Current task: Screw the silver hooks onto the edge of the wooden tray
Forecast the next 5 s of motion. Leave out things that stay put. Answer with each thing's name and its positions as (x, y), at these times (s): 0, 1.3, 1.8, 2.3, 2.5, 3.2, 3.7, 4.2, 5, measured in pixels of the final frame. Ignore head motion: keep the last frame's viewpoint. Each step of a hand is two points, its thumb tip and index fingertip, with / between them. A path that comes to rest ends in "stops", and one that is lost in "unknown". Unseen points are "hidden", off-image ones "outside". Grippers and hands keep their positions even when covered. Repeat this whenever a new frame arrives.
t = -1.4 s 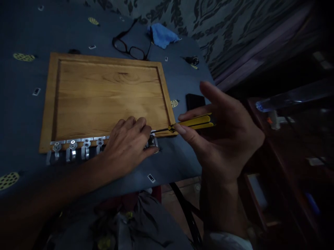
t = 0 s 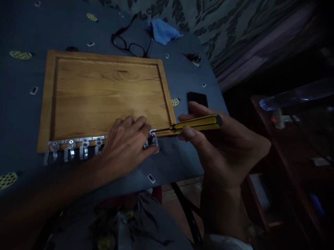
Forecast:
yellow and black screwdriver: (190, 125) (206, 126) (198, 124) (201, 124) (202, 125) (199, 129) (202, 129) (198, 128) (193, 125)
right hand: (180, 129)/(195, 103) (198, 123)/(216, 99) (189, 123)/(205, 100) (192, 123)/(210, 100) (192, 124)/(209, 101) (184, 129)/(202, 114) (186, 129)/(203, 116) (183, 129)/(198, 115) (178, 129)/(194, 119)

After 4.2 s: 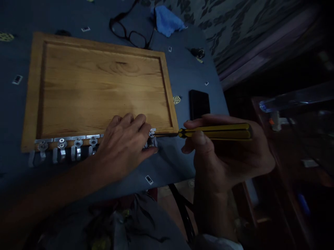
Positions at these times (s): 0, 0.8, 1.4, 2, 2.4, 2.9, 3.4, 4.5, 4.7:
yellow and black screwdriver: (207, 132) (202, 128) (200, 127) (197, 133) (198, 130) (198, 131) (194, 135) (194, 139) (194, 134)
right hand: (188, 131)/(208, 116) (183, 132)/(204, 122) (186, 130)/(198, 122) (180, 136)/(194, 125) (184, 132)/(196, 122) (185, 133)/(195, 124) (182, 135)/(192, 126) (174, 143)/(182, 131) (168, 135)/(186, 130)

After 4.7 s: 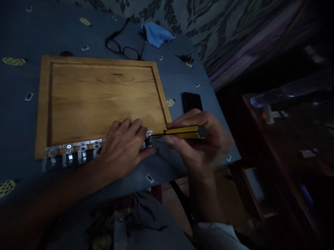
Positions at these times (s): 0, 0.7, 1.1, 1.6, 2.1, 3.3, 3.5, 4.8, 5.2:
yellow and black screwdriver: (180, 132) (185, 128) (179, 135) (180, 132) (179, 134) (175, 130) (181, 136) (173, 128) (176, 128)
left hand: (151, 145)/(144, 133) (151, 146)/(145, 133) (150, 146)/(144, 133) (151, 145)/(143, 134) (151, 146)/(144, 133) (158, 131)/(165, 120) (205, 139)/(205, 134) (157, 134)/(191, 110) (165, 132)/(193, 113)
right hand: (160, 134)/(173, 129) (170, 133)/(177, 112) (158, 136)/(171, 131) (160, 136)/(165, 132) (164, 139)/(161, 129) (158, 137)/(157, 134) (164, 140)/(166, 144) (154, 148)/(156, 133) (150, 147)/(156, 132)

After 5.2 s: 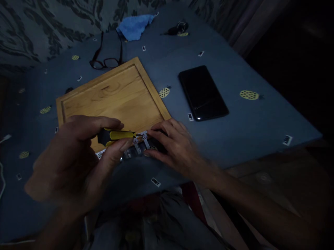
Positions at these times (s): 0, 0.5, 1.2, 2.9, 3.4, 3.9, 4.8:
yellow and black screwdriver: (120, 135) (120, 131) (121, 125) (117, 135) (111, 132) (116, 134) (120, 122)

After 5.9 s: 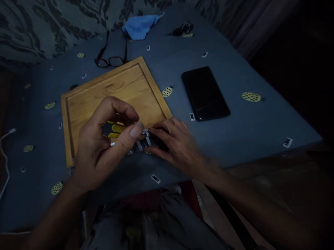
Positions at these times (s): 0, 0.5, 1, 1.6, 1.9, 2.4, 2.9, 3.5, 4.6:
yellow and black screwdriver: (119, 130) (110, 144) (119, 141) (126, 137) (127, 133) (124, 113) (125, 117) (110, 125) hidden
left hand: (141, 122)/(138, 120) (127, 145)/(121, 140) (133, 145)/(129, 137) (129, 144)/(136, 129) (135, 137)/(136, 125) (139, 113)/(124, 98) (147, 114)/(130, 112) (110, 123)/(111, 114) unknown

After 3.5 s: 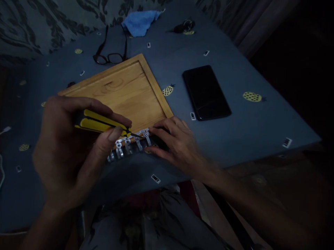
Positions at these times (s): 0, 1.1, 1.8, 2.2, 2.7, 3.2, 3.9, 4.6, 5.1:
yellow and black screwdriver: (110, 125) hidden (144, 129) (141, 134) (141, 134) (145, 129) (145, 120) (139, 120) (143, 119)
right hand: (144, 148)/(149, 132) (145, 148)/(149, 132) (141, 145)/(139, 96) (144, 138)/(133, 94) (136, 135)/(142, 127) (142, 128)/(140, 118) (143, 114)/(142, 111) (132, 123)/(138, 119) (132, 124)/(139, 120)

